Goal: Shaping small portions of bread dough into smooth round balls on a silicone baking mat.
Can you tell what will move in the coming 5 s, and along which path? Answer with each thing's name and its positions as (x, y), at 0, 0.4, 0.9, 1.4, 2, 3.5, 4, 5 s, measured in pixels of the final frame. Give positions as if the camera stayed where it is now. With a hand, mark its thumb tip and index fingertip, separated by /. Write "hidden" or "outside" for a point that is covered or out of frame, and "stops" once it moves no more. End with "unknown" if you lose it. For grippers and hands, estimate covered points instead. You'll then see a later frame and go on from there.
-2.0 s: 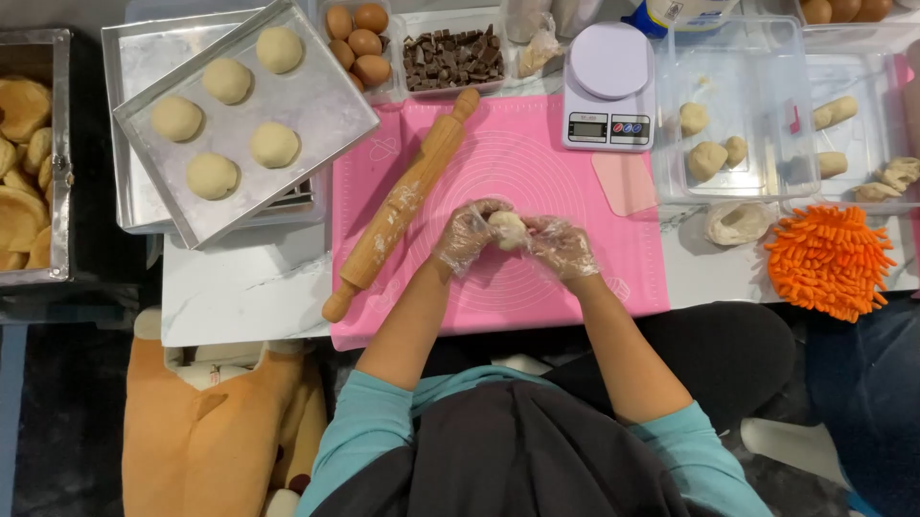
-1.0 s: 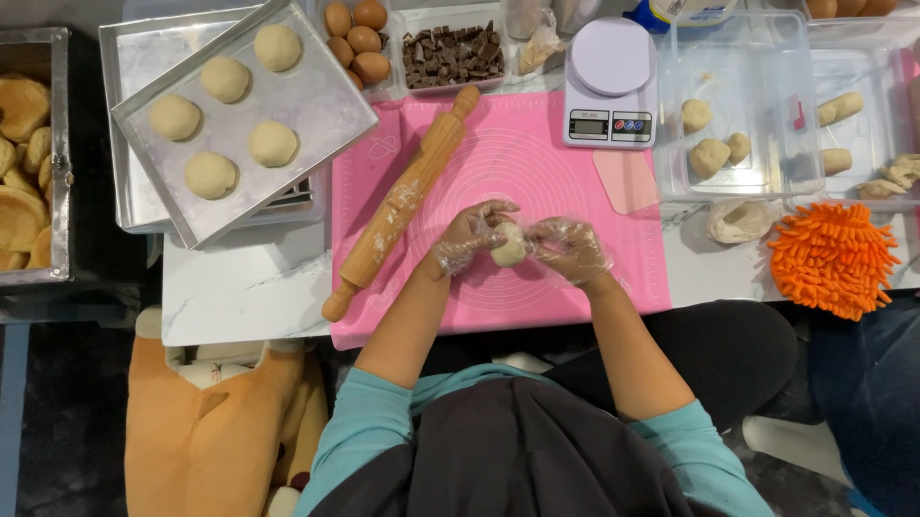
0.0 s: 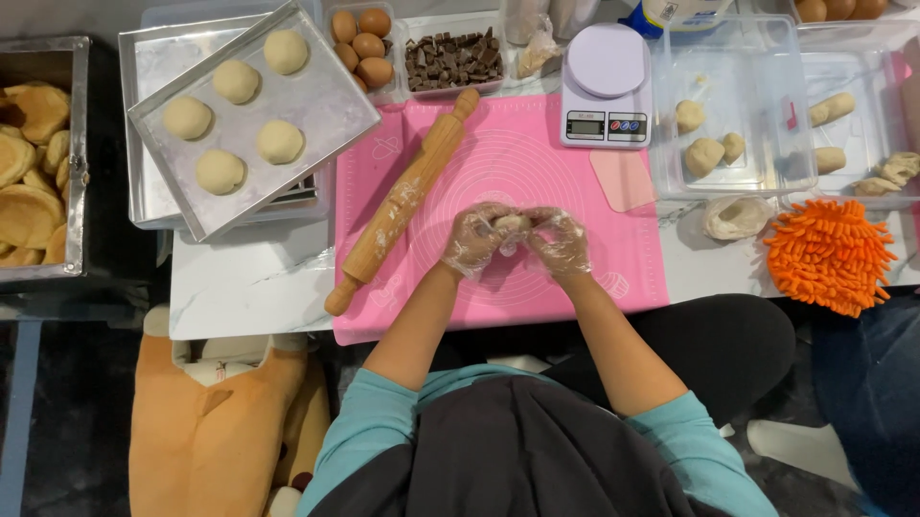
left hand: (515, 229)/(512, 215) (501, 220)/(502, 214) (488, 255)/(494, 201) (509, 223)/(498, 202) (476, 231)/(480, 183) (481, 204)/(478, 179) (471, 224)/(486, 185) (485, 218)/(498, 193)
right hand: (513, 228)/(521, 207) (507, 250)/(514, 211) (500, 252)/(507, 207) (494, 267)/(535, 209) (499, 258)/(527, 199) (491, 261)/(500, 199) (489, 267)/(489, 209) (501, 234)/(542, 191)

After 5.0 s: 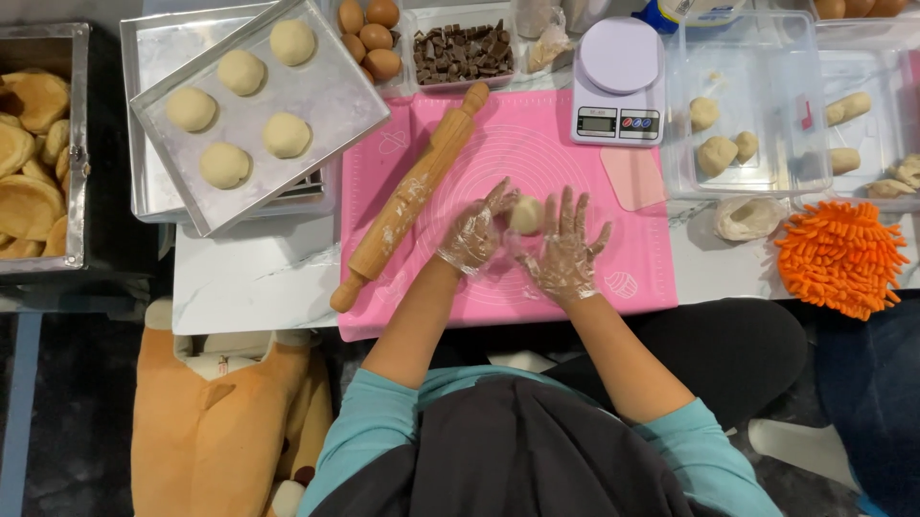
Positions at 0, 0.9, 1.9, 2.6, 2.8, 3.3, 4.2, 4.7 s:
left hand: (493, 217)/(506, 191) (498, 230)/(508, 186) (516, 229)/(507, 173) (521, 228)/(520, 200) (523, 234)/(523, 210) (509, 210)/(503, 207) (509, 215)/(514, 180) (502, 210)/(498, 179)
right hand: (511, 234)/(553, 191) (515, 238)/(521, 194) (503, 252)/(518, 217) (517, 235)/(527, 206) (512, 246)/(522, 214) (528, 233)/(536, 198) (514, 251)/(542, 189) (500, 265)/(523, 205)

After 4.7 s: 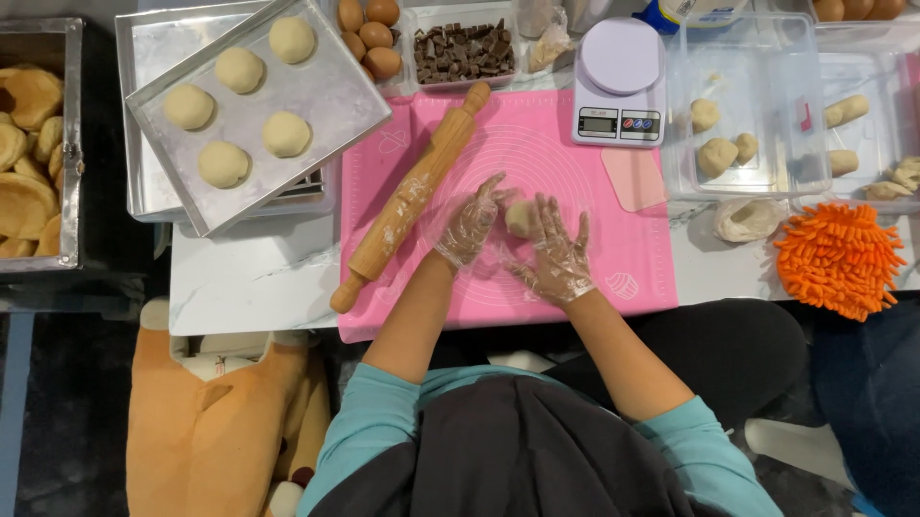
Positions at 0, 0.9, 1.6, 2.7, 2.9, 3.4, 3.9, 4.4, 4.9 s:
left hand: (502, 209)/(497, 178) (506, 213)/(487, 169) (507, 218)/(518, 197) (525, 225)/(523, 197) (523, 224)/(523, 196) (521, 231)/(526, 216) (521, 228)/(523, 201) (520, 224)/(517, 197) (523, 220)/(515, 193)
right hand: (500, 264)/(523, 205) (499, 255)/(506, 205) (521, 248)/(538, 205) (538, 217)/(540, 205) (545, 214)/(544, 204) (536, 228)/(535, 218) (541, 221)/(542, 219) (540, 220)/(538, 208) (525, 230)/(538, 207)

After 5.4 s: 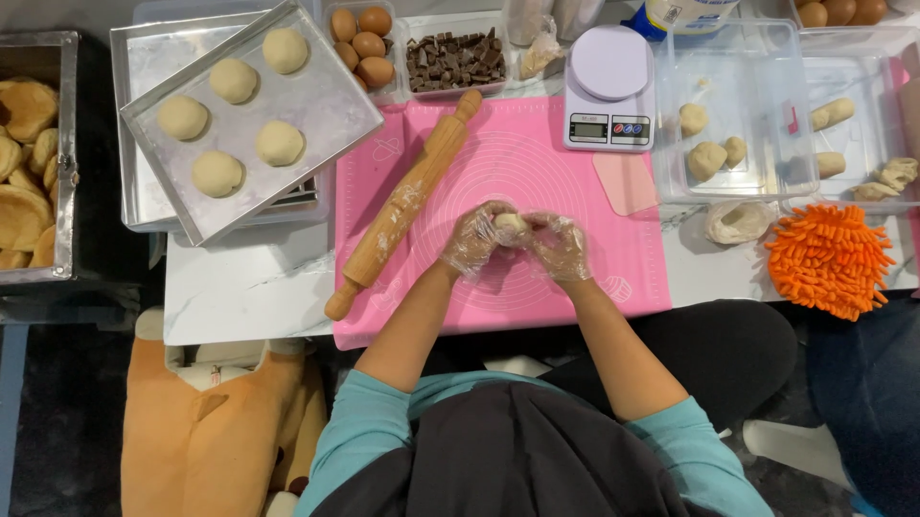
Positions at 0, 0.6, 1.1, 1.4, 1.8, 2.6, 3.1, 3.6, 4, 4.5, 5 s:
left hand: (523, 236)/(517, 209) (515, 231)/(515, 205) (508, 227)/(515, 214) (517, 227)/(518, 209) (499, 216)/(510, 198) (491, 219)/(499, 193) (479, 210)/(484, 178) (491, 214)/(503, 187) (499, 223)/(504, 203) (504, 233)/(507, 197) (469, 198)/(475, 180)
right hand: (510, 237)/(519, 217) (509, 245)/(516, 218) (511, 246)/(520, 226) (501, 246)/(520, 218) (513, 252)/(536, 197) (495, 255)/(530, 195) (506, 255)/(549, 202) (498, 266)/(541, 206) (501, 260)/(537, 205) (494, 266)/(536, 208) (482, 249)/(483, 217)

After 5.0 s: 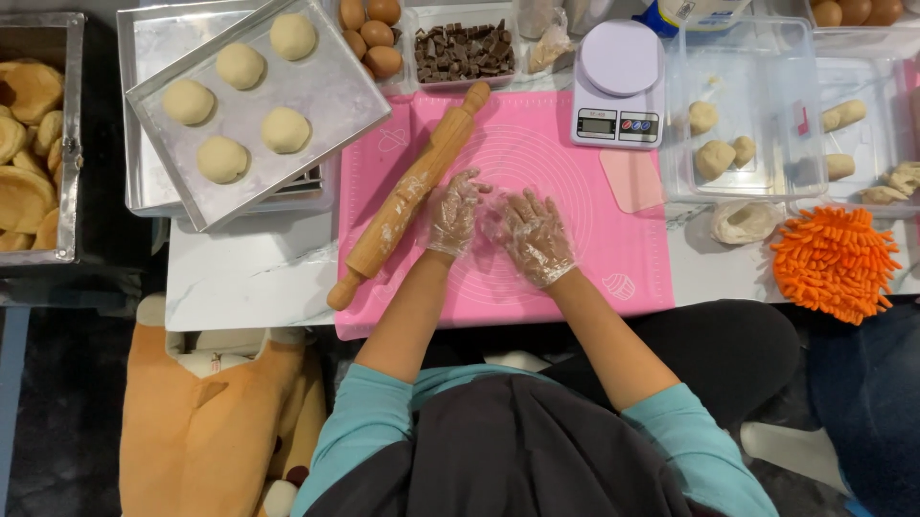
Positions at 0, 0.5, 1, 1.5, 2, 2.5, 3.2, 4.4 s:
left hand: (477, 189)/(483, 172) (491, 198)/(497, 180) (512, 237)/(514, 196) (510, 228)/(507, 186) (516, 237)/(512, 195) (514, 217)/(518, 189) (520, 253)/(507, 205) (519, 240)/(516, 196)
right hand: (490, 241)/(491, 208) (499, 254)/(520, 201) (521, 244)/(535, 190) (529, 239)/(540, 195) (511, 267)/(549, 208) (525, 240)/(534, 197) (521, 254)/(552, 206) (537, 233)/(545, 186)

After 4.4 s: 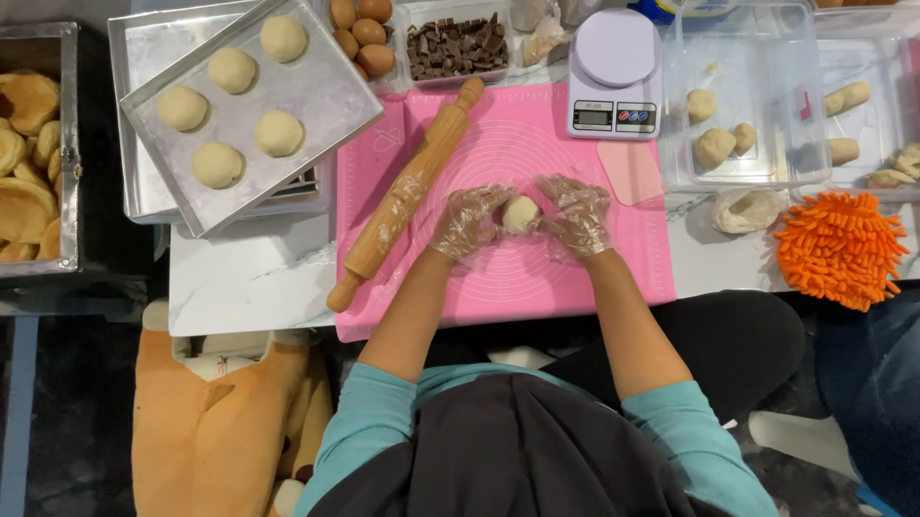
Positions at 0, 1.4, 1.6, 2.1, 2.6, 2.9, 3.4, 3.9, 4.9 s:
left hand: (515, 238)/(510, 194) (511, 234)/(511, 207) (506, 223)/(500, 181) (513, 222)/(502, 175) (502, 216)/(509, 176) (481, 220)/(486, 182) (509, 237)/(511, 194) (511, 241)/(518, 217) (520, 227)/(511, 189)
right hand: (532, 230)/(539, 183) (512, 254)/(547, 204) (516, 251)/(545, 200) (504, 240)/(522, 195) (506, 229)/(521, 196) (506, 225)/(522, 204) (513, 231)/(520, 196) (513, 241)/(521, 218) (511, 237)/(527, 195)

